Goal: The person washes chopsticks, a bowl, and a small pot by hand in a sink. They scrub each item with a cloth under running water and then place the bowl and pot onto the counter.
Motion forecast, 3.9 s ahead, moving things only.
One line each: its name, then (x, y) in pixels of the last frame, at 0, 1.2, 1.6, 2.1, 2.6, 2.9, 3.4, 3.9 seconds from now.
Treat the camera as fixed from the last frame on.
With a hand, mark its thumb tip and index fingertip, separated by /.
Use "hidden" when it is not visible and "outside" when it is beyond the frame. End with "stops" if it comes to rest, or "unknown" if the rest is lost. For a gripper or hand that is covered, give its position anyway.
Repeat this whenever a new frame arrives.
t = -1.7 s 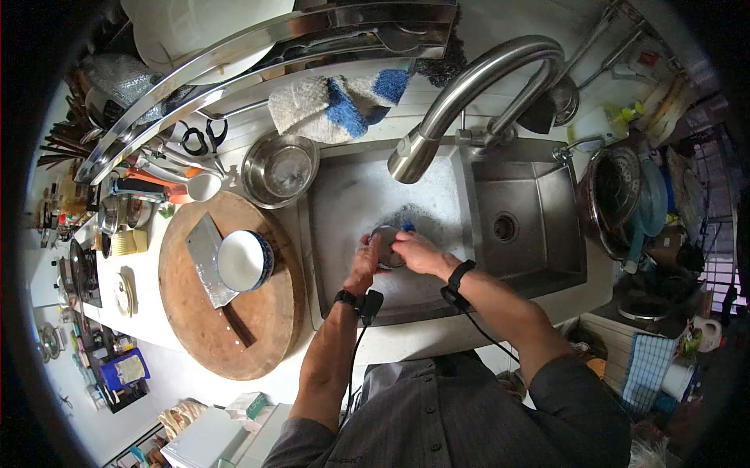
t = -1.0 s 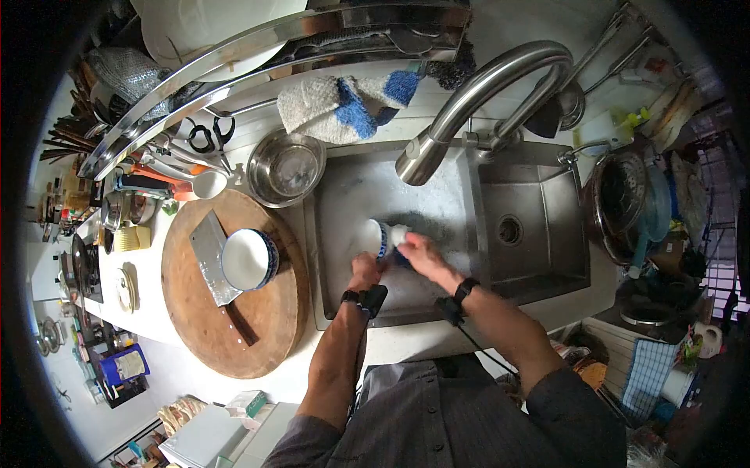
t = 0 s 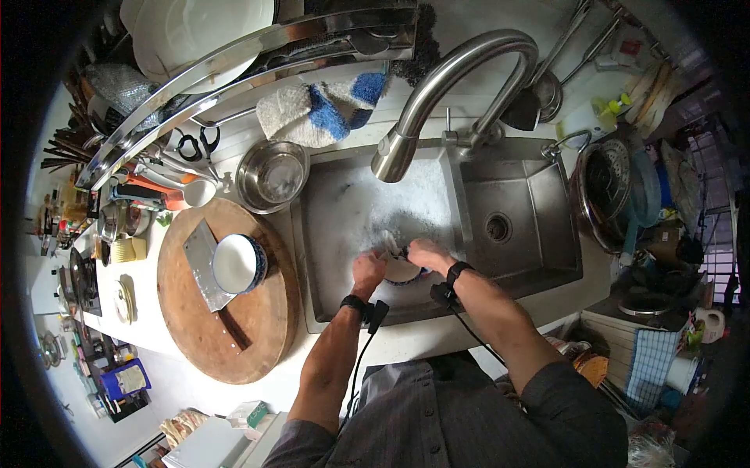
white bowl with blue patterned rim: (401, 267) (394, 258) (403, 267) (389, 242) (377, 247) (369, 234) (386, 243) (393, 258)
blue and white dishcloth: (395, 247) (411, 271) (409, 234) (403, 251) (411, 235) (383, 235) (406, 259) (413, 246)
left hand: (383, 257)/(377, 250) (385, 280)/(381, 273) (392, 260)/(388, 254) (382, 254)/(376, 245) (375, 258)/(376, 250) (376, 255)/(380, 251) (388, 254)/(390, 250) (375, 278)/(374, 275)
right hand: (408, 256)/(412, 259) (413, 263)/(416, 262) (393, 244)/(392, 240) (406, 249)/(409, 255) (406, 238)/(406, 244) (382, 235)/(383, 216) (402, 230)/(393, 242) (405, 253)/(417, 256)

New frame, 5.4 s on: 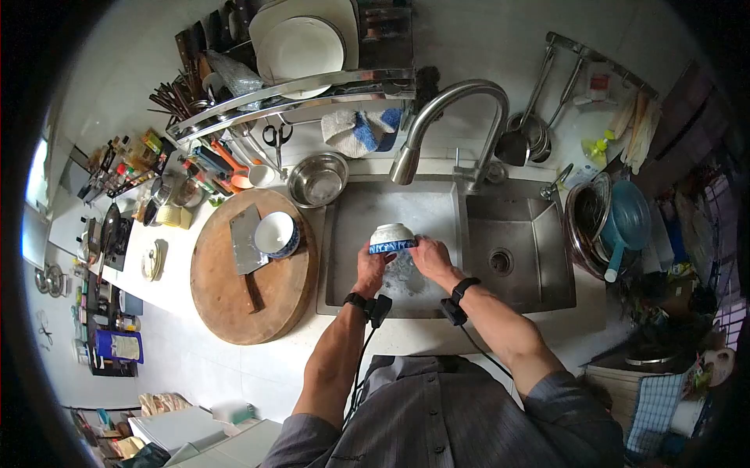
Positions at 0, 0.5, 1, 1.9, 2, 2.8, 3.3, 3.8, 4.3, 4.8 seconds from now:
white bowl with blue patterned rim: (391, 239) (394, 247) (372, 238) (272, 229) stops
blue and white dishcloth: hidden hidden hidden hidden hidden (412, 271) (414, 271) (417, 271) (419, 258) (421, 243)
left hand: (385, 242)/(386, 236) (388, 254)/(392, 248) (379, 270)/(381, 257) (360, 264)/(365, 258) (359, 258)/(362, 255) (361, 241)/(361, 238) (363, 256)/(361, 255) (369, 241)/(364, 234) (364, 238)/(359, 226) (386, 247)/(376, 235)
right hand: (411, 247)/(417, 245) (416, 256)/(418, 252) (385, 237)/(388, 230) (273, 227)/(282, 225) (285, 224)/(295, 225) (419, 293)/(422, 286) (421, 255)/(419, 245) (426, 275)/(428, 277) (428, 268)/(430, 271) (420, 245)/(427, 241)

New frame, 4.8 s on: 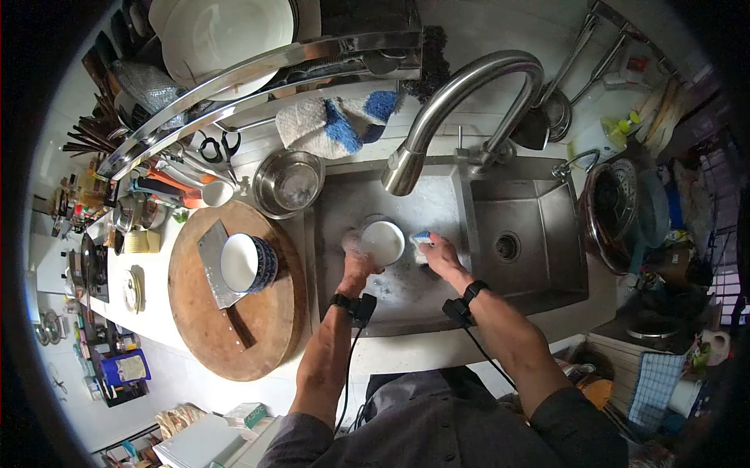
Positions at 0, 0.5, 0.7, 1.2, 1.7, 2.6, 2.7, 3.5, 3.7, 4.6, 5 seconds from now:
white bowl with blue patterned rim: (382, 242) (401, 254) (404, 251) (406, 260) (405, 256) (396, 250) (397, 251) (400, 255) (401, 265) (396, 260) (397, 271)
blue and white dishcloth: (421, 241) (417, 247) (419, 259) (419, 254) (410, 270) (413, 281) (412, 284) (416, 284) (418, 288) (419, 288) (400, 248)
left hand: (381, 253)/(368, 237) (405, 263)/(397, 239) (404, 261)/(394, 243) (399, 262)/(401, 259) (401, 270)/(401, 265) (394, 262)/(390, 247) (394, 262)/(390, 246) (397, 264)/(390, 250) (394, 272)/(391, 257) (390, 270)/(383, 250) (382, 280)/(385, 282)
right hand: (420, 247)/(428, 237) (420, 253)/(425, 236) (415, 262)/(425, 255) (423, 258)/(424, 246) (417, 271)/(421, 269) (411, 272)/(412, 276) (407, 272)/(410, 276) (408, 276)/(412, 275) (406, 277)/(412, 275) (404, 271)/(413, 273) (412, 249)/(414, 239)

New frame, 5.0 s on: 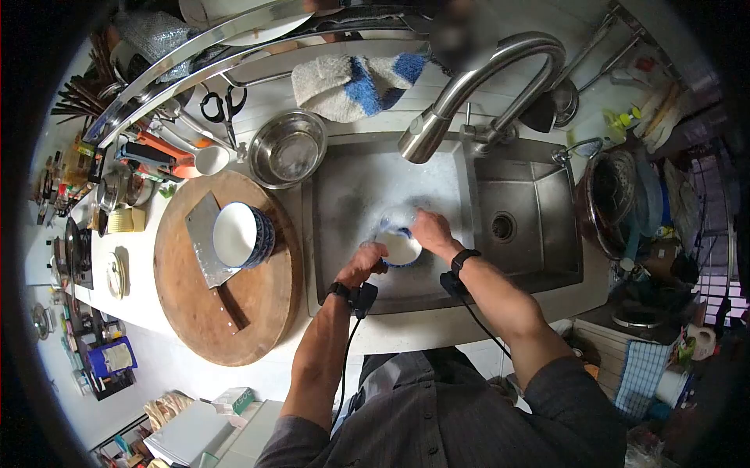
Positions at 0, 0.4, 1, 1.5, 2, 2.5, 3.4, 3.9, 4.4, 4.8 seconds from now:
white bowl with blue patterned rim: (398, 246) (380, 239) (379, 232) (404, 229) (396, 243) (404, 246) (390, 225) stops
blue and white dishcloth: (401, 222) (394, 224) (380, 227) (423, 240) (401, 224) (399, 228) (410, 256) stops
left hand: (383, 255)/(385, 258) (373, 247)/(376, 246) (384, 237)/(389, 235) (401, 245)/(405, 246) (388, 247)/(383, 236) (401, 247)/(399, 230) (393, 235)/(374, 216) (395, 236)/(379, 215) (394, 238)/(378, 217) (389, 233)/(374, 211)
right hand: (415, 224)/(416, 213) (432, 216)/(434, 211) (392, 245)/(384, 227) (418, 220)/(412, 224) (400, 236)/(403, 221) (403, 232)/(401, 218) (397, 236)/(404, 245) (396, 239)/(401, 242) (393, 240)/(401, 246) (394, 234)/(399, 243)

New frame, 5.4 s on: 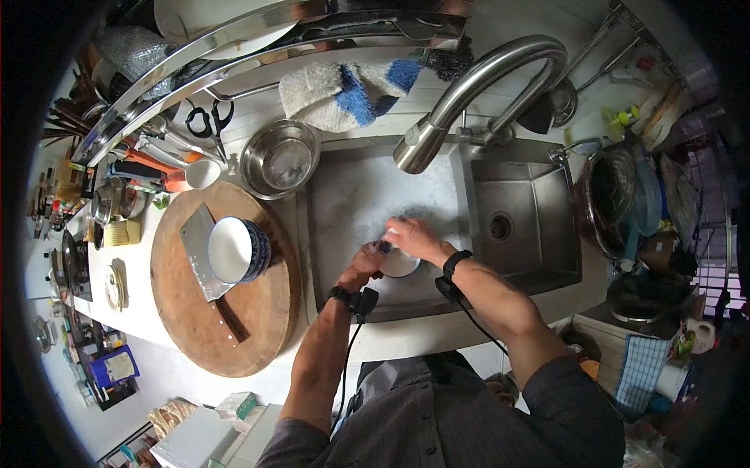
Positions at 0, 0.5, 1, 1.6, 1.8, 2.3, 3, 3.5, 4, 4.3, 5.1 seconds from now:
white bowl with blue patterned rim: (397, 257) (374, 247) (383, 231) (395, 226) (397, 233) (415, 247) (408, 252) (406, 231) (404, 234) (375, 228) (224, 247)
blue and white dishcloth: (388, 242) (423, 229) (383, 228) (413, 240) (419, 242) hidden hidden hidden hidden hidden hidden
left hand: (389, 255)/(391, 251) (368, 253)/(371, 256) (385, 232)/(392, 232) (402, 237)/(404, 240) (396, 242)/(400, 241) (397, 264)/(392, 263) (400, 260)/(399, 262) (388, 246)/(385, 231) (385, 257)/(381, 233) (366, 267)/(360, 245) (342, 263)/(347, 253)
right hand: (390, 239)/(391, 228) (419, 242)/(423, 222) (390, 247)/(387, 227) (414, 229)/(408, 239) (420, 221)/(419, 225) (433, 241)/(438, 238) (425, 247)/(427, 235) (430, 246)/(436, 226) (434, 248)/(437, 231) (404, 238)/(404, 217) (231, 255)/(238, 247)

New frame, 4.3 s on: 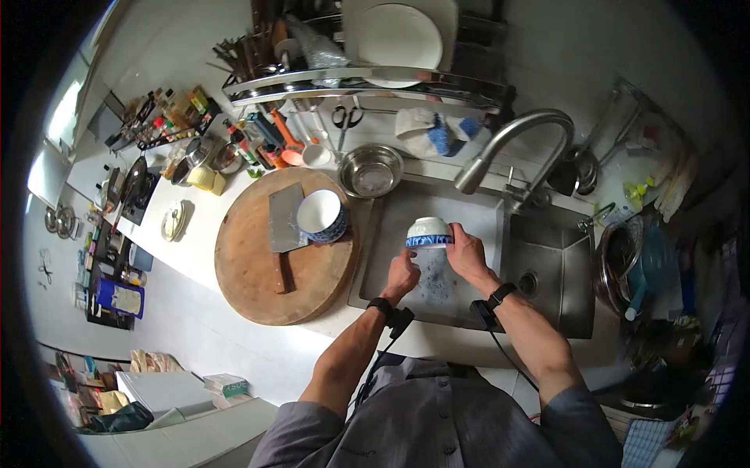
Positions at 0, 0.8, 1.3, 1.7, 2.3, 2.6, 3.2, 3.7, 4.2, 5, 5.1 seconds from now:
white bowl with blue patterned rim: (429, 234) (317, 207) stops
blue and white dishcloth: hidden hidden hidden hidden (458, 285) (455, 249) (445, 284) (439, 275) (440, 279) stops
left hand: (413, 265)/(413, 248) (395, 260)/(400, 255) (402, 261)/(402, 258) (423, 266)/(416, 260) (420, 267)/(421, 268) (426, 277)/(431, 277) (442, 275)/(440, 265) (442, 256)/(434, 242) (438, 263)/(431, 246) stops
right hand: (448, 241)/(452, 226) (327, 205)/(332, 205) (397, 220)/(406, 224) (457, 280)/(458, 271) (464, 278)/(464, 276) (454, 260)/(456, 253) (453, 273)/(458, 270) (442, 277)/(447, 277) (442, 281)/(444, 278) (448, 271)/(452, 276) (443, 270)/(447, 275)

